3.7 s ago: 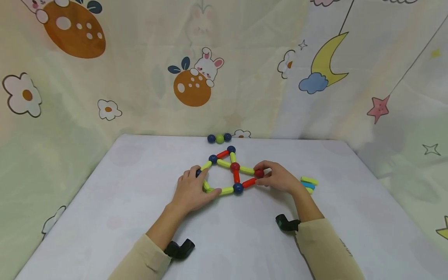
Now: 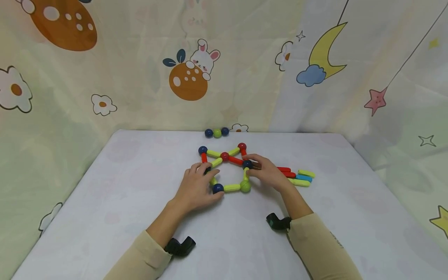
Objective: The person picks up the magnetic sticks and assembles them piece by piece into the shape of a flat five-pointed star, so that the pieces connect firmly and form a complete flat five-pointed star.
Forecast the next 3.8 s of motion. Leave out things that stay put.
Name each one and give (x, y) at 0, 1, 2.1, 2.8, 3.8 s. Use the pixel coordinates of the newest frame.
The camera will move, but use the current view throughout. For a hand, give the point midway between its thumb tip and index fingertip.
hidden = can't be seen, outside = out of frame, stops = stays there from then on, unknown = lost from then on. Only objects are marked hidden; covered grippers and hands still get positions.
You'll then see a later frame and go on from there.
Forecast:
red magnetic stick: (284, 170) (284, 170) (272, 162) (261, 167) (258, 169)
right hand: (246, 165) (279, 162) (269, 163) (257, 169) (270, 162)

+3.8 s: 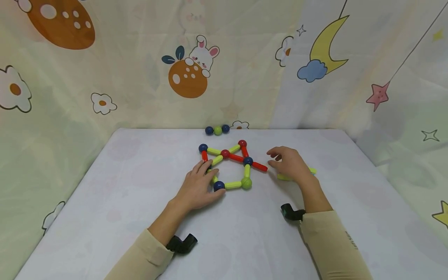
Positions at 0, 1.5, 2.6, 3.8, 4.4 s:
lime green magnetic stick: (313, 170) (306, 167) (285, 158) (260, 175) (259, 179)
right hand: (270, 159) (308, 167) (285, 159) (258, 176) (258, 179)

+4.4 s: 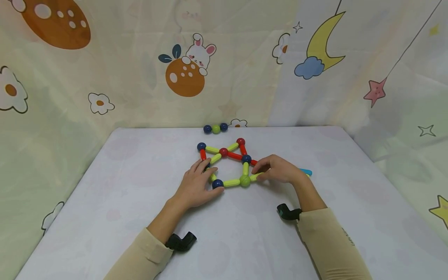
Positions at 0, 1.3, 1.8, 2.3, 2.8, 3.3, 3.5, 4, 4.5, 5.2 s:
dark blue magnetic ball: (223, 127) (223, 127) (223, 127) (223, 127) (223, 127) (224, 132) (225, 131) (227, 123) (232, 117) (245, 125)
right hand: (257, 177) (244, 144) (234, 130) (226, 123) (222, 125) (223, 131) (224, 131) (226, 121) (232, 115) (246, 124)

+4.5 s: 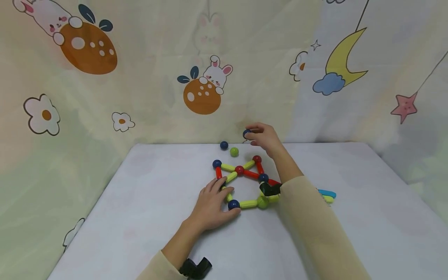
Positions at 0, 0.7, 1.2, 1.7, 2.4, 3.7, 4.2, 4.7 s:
dark blue magnetic ball: (248, 134) (261, 142) (272, 158) (283, 171) (290, 184) (289, 189) stops
right hand: (248, 131) (262, 140) (273, 154) (284, 169) (289, 184) (287, 190) stops

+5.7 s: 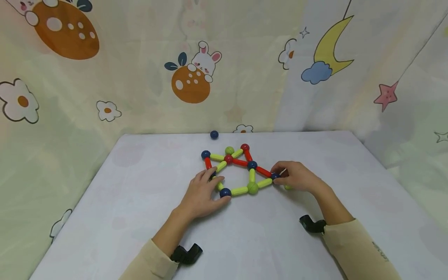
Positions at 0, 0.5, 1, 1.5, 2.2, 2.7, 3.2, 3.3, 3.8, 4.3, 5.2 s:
magnetic stick-and-ball star frame: (234, 172) (235, 172) (238, 176) (239, 179) stops
dark blue magnetic ball: (275, 177) (275, 174) (275, 167) (269, 159) (262, 156) stops
red magnetic stick: hidden hidden hidden (291, 175) (291, 175) (291, 175) (292, 170) (291, 168) (284, 168) (279, 177) (278, 179)
left hand: (229, 188) (230, 192) (232, 202) (240, 213) (236, 198) stops
right hand: (274, 179) (275, 175) (274, 169) (270, 160) (271, 156) (289, 169) (292, 172) (291, 170) (282, 171) (278, 180) (278, 181)

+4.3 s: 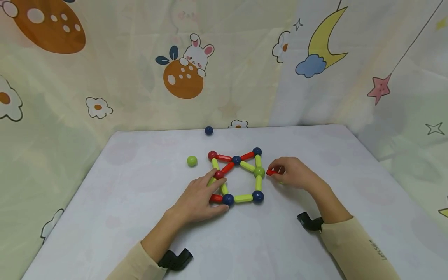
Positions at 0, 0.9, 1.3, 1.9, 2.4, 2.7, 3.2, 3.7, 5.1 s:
lime green magnetic stick: hidden hidden (287, 180) (289, 178) (290, 177) (284, 183) (274, 188) (272, 192) (270, 195)
right hand: (273, 175) (273, 176) (284, 181) (288, 180) (288, 177) (280, 182) (271, 191) (268, 197) (227, 161)

